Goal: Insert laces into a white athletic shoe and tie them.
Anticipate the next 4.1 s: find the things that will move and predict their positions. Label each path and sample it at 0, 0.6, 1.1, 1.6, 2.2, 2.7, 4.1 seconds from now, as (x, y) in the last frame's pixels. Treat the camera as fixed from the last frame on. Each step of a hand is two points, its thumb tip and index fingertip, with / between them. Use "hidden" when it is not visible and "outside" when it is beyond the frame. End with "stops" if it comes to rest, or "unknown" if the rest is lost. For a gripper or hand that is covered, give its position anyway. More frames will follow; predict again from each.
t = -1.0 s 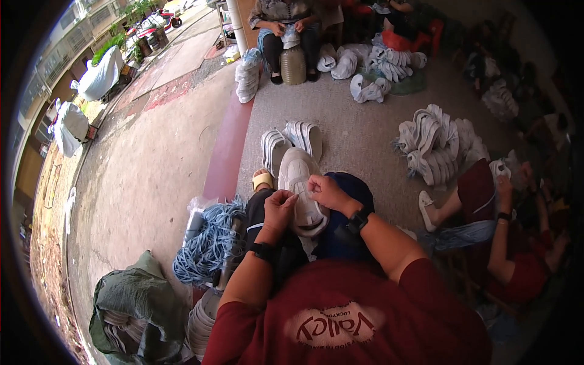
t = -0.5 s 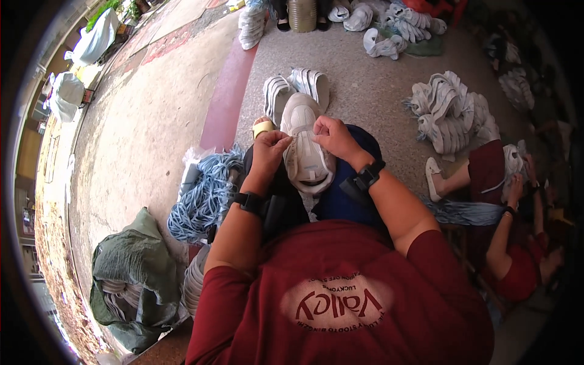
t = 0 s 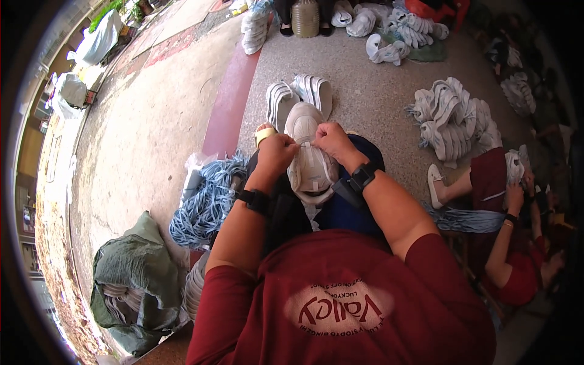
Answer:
left hand: (296, 147)/(293, 149) (303, 146)/(300, 147) (304, 148)/(301, 147) (305, 146)/(300, 145) (296, 153)/(291, 148) (271, 155)/(266, 153) (188, 173)/(187, 177)
right hand: (310, 143)/(318, 143) (315, 143)/(317, 139) (313, 141)/(313, 138) (316, 140)/(317, 140) (315, 140)/(318, 138) (324, 142)/(321, 139) (352, 161)/(351, 159)

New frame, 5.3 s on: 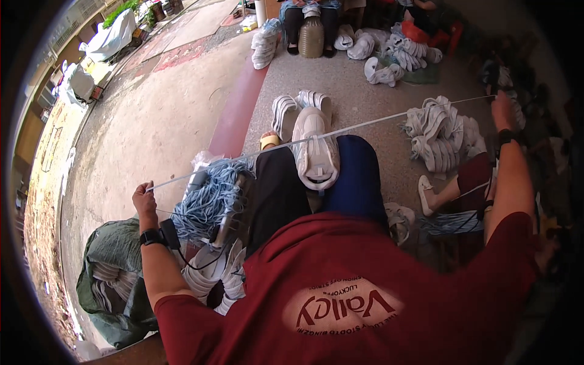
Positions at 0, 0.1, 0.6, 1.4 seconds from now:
left hand: (154, 181)/(155, 185) (144, 186)/(146, 190) (100, 240)/(103, 241) (315, 159)/(319, 154)
right hand: (496, 96)/(496, 94) (527, 98)/(530, 95) (562, 120)/(564, 126) (332, 140)/(332, 142)

